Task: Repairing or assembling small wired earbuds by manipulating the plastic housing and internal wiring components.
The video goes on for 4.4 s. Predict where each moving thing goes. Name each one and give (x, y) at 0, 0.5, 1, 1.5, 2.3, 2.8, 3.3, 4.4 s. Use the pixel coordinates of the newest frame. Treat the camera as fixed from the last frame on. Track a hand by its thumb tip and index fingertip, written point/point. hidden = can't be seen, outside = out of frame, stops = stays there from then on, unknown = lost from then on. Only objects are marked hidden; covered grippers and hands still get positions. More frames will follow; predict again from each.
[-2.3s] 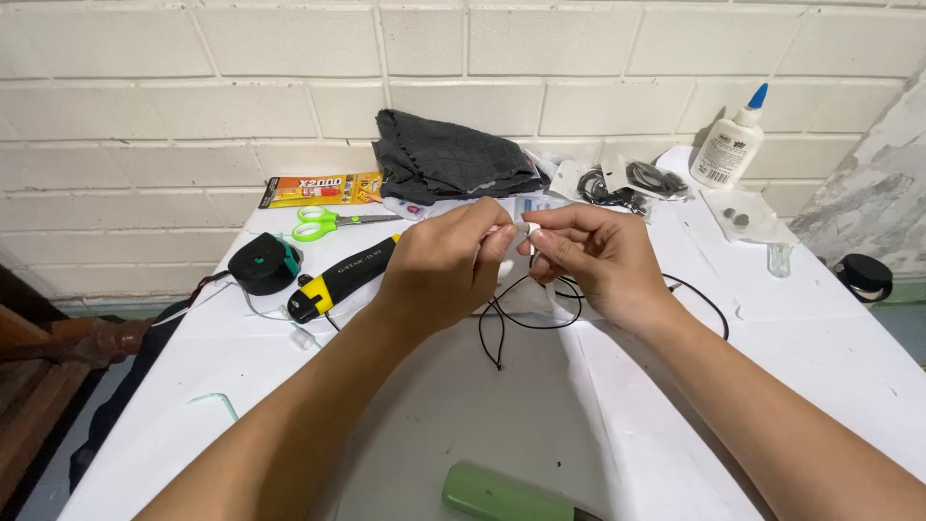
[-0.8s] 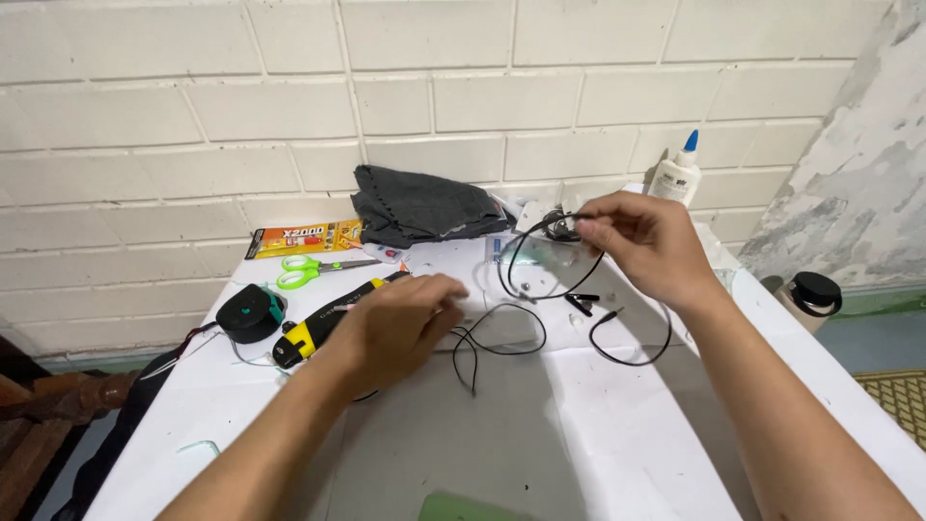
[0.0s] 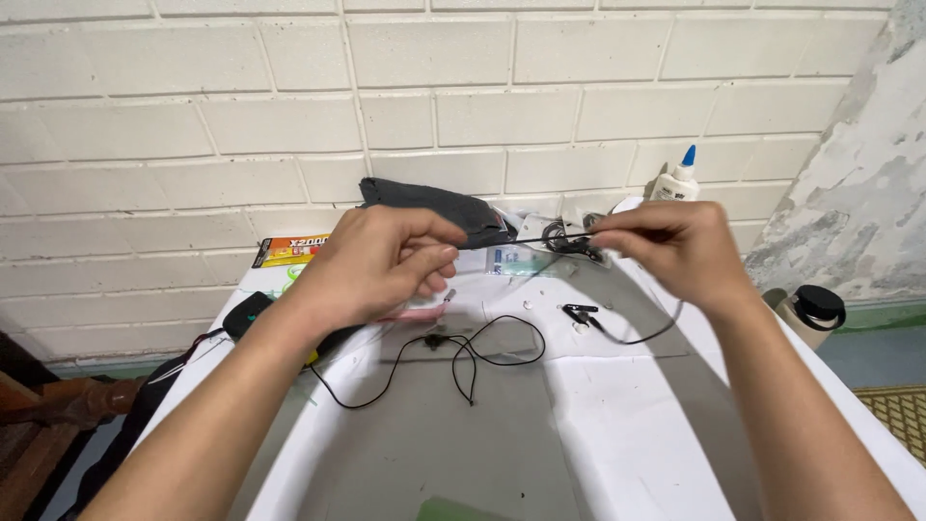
black audio cable with jack plug: (615, 246) (616, 278) (607, 307) (601, 289) (604, 316) (615, 327) (617, 332) (605, 327)
left hand: (446, 257)/(462, 244) (353, 307)/(360, 314) outside/(489, 516) unknown
right hand: (597, 235)/(595, 221) (678, 265)/(682, 269) (647, 263)/(584, 261) (455, 301)/(427, 296) (479, 282)/(481, 279) (517, 266)/(510, 263) (531, 271)/(528, 268) (504, 269)/(502, 255)

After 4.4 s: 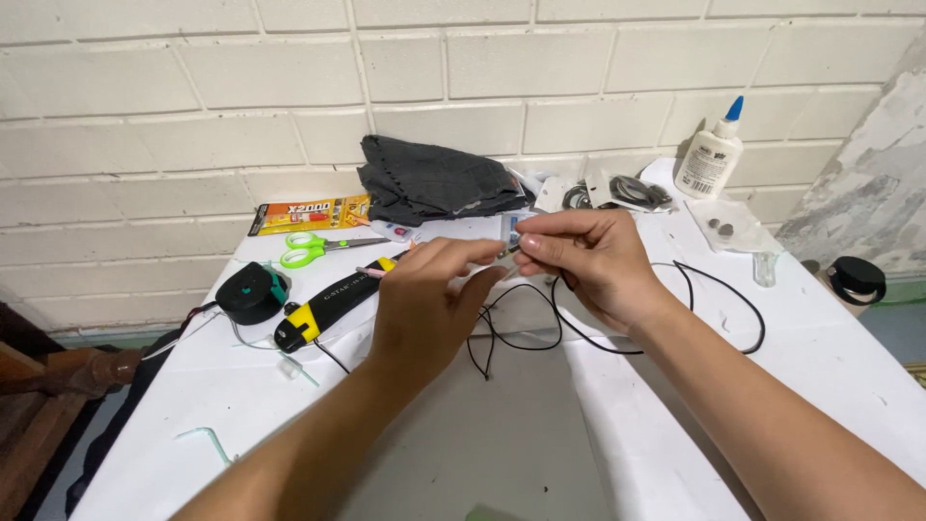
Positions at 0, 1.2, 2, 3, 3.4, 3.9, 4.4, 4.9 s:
black audio cable with jack plug: (651, 311) (655, 314) (699, 332) stops
thin black earbud wire: (495, 324) (476, 320) (473, 281) (541, 219) (578, 196) (575, 235) (540, 317) (512, 339)
left hand: (499, 267)/(501, 237) (451, 320)/(456, 305) (460, 282)/(470, 267) (372, 227)/(382, 222) (361, 217)/(366, 212) (343, 215)/(348, 208) (487, 317)/(485, 258) (489, 273)/(502, 288)
right hand: (525, 240)/(522, 224) (535, 270)/(531, 269) (494, 268)/(485, 259) (768, 157)/(736, 162) (854, 164)/(821, 167) (850, 179)/(821, 176) (667, 117)/(617, 157) (488, 300)/(457, 234)

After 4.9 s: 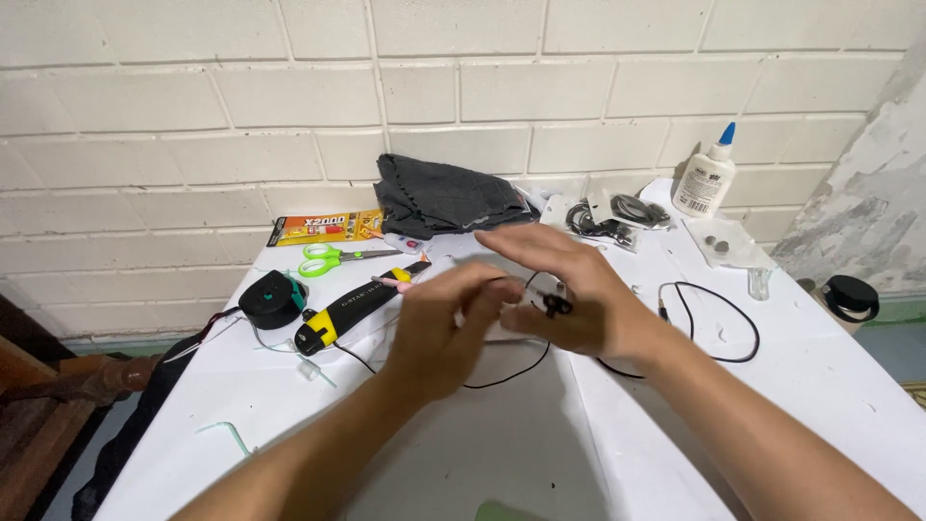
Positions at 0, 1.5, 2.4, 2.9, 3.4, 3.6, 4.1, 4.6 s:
thin black earbud wire: (528, 333) (497, 313) (493, 262) (358, 168) (224, 74) (389, 187) (343, 301) (385, 313)
left hand: (501, 281)/(513, 296) (408, 245)/(389, 306) (453, 227)/(470, 235) unknown
right hand: (499, 307)/(472, 246) (573, 216)/(579, 199) (515, 312)/(522, 244) (496, 289)/(501, 254) (528, 280)/(520, 264) (563, 267)/(552, 257) (527, 281)/(521, 249) (522, 277)/(512, 268)

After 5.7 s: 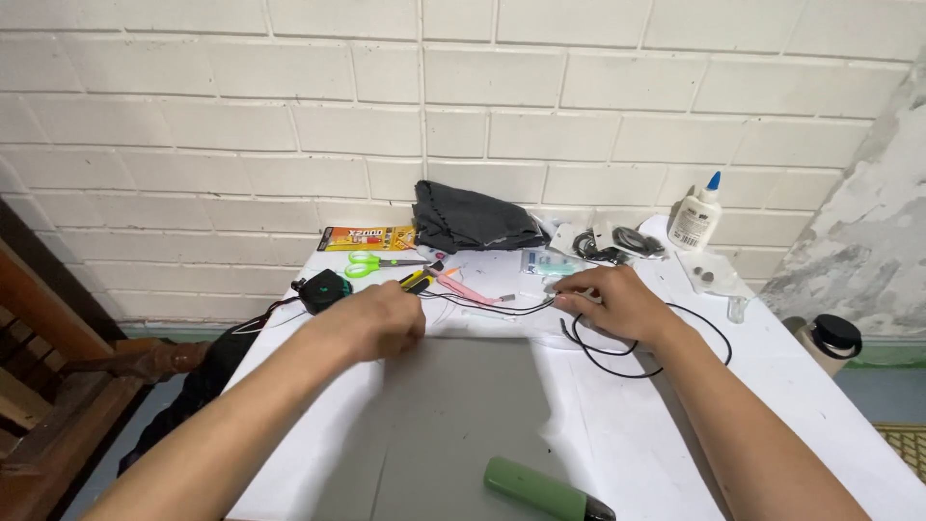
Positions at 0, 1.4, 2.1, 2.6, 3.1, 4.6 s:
black audio cable with jack plug: (647, 340) (645, 353) (643, 320) stops
thin black earbud wire: (470, 302) (492, 297) stops
bent teal plastic pick: (292, 385) (292, 385) (329, 392) (511, 284) (495, 290) (502, 290)
short teal plastic pick: hidden hidden hidden (516, 283) (497, 290) (502, 292)
left hand: (407, 342)/(411, 345) (357, 348)/(370, 343) (315, 395)/(326, 391) (505, 295)/(507, 278) (489, 292)/(494, 277) (483, 284)/(491, 287)
right hand: (560, 303)/(555, 291) (591, 350)/(586, 328) (574, 284)/(583, 278) (525, 299)/(519, 276) (517, 298)/(506, 292) (521, 296)/(512, 291)

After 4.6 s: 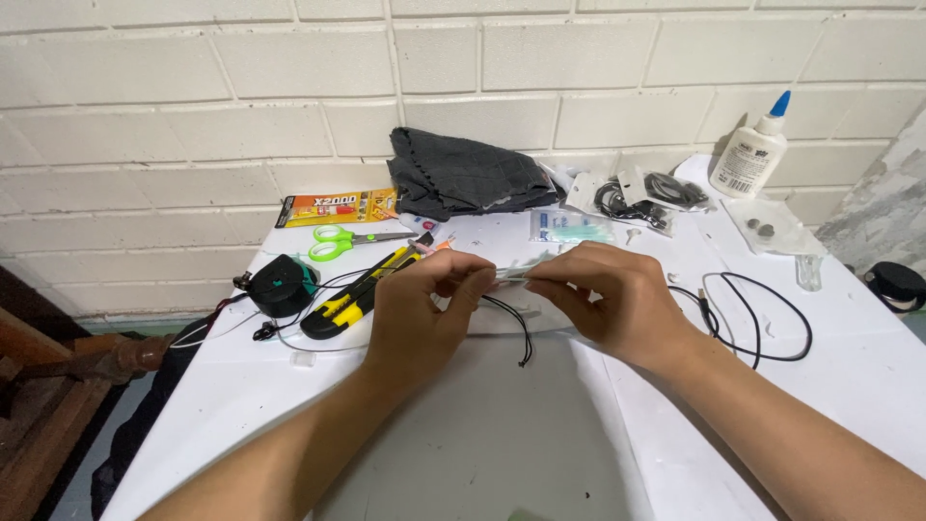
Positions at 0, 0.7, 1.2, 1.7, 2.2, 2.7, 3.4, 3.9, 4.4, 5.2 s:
clear packet of teal picks: (570, 229) (570, 229) (570, 229) (570, 229) (570, 229) (570, 229) (576, 246) (594, 223) (513, 287) (537, 293)
left hand: (483, 270)/(494, 272) (475, 264)/(490, 270) (481, 278)/(495, 277) (464, 254)/(462, 267) (499, 298)/(518, 287) (480, 283)/(496, 266) (485, 267)/(496, 277) (486, 264)/(495, 278) (504, 272)/(501, 247) (454, 248)/(488, 243)
right hand: (536, 282)/(523, 276) (549, 268)/(535, 265) (539, 280)/(531, 275) (562, 253)/(565, 253) (527, 300)/(523, 290) (643, 221)/(640, 199) (586, 265)/(582, 224) (629, 224)/(611, 203) (533, 268)/(524, 234) (504, 322)/(516, 257)

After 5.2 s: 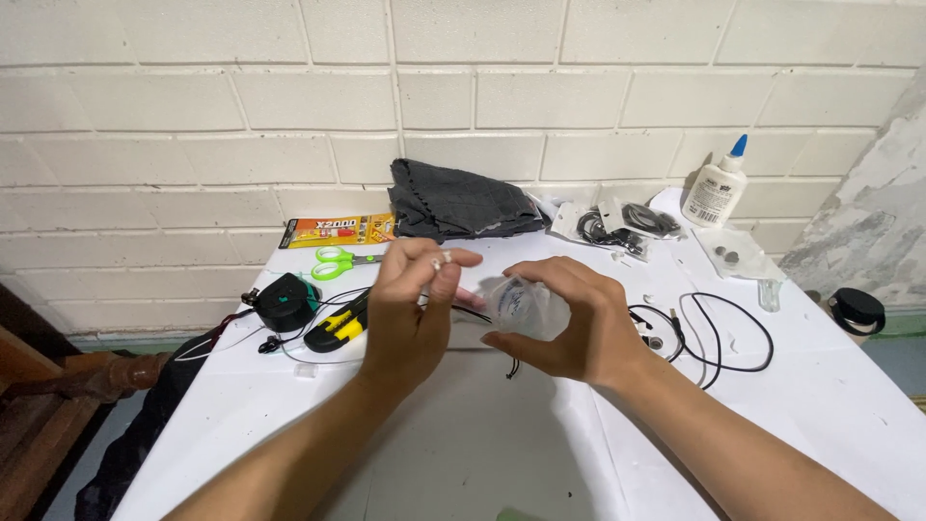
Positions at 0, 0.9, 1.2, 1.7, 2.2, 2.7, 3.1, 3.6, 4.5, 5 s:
clear packet of teal picks: (521, 305) (519, 323) (521, 326) (523, 330) (535, 326) (534, 326) (524, 329) (525, 318) (532, 251) (532, 251)
left hand: (449, 265)/(478, 262) (489, 301)/(504, 294) (488, 319)/(504, 310) (495, 337)/(509, 350) (519, 349)/(531, 349) (506, 332)/(514, 335) (486, 313)/(499, 316) (489, 300)/(498, 299) (469, 292)/(471, 285) (477, 297)/(475, 291)
right hand: (492, 333)/(503, 274) (487, 348)/(483, 297) (485, 348)/(480, 305) (483, 356)/(484, 314) (495, 351)/(495, 297) (506, 332)/(492, 305) (505, 345)/(492, 293) (515, 333)/(496, 277) (554, 224)/(561, 210) (620, 260)/(606, 255)

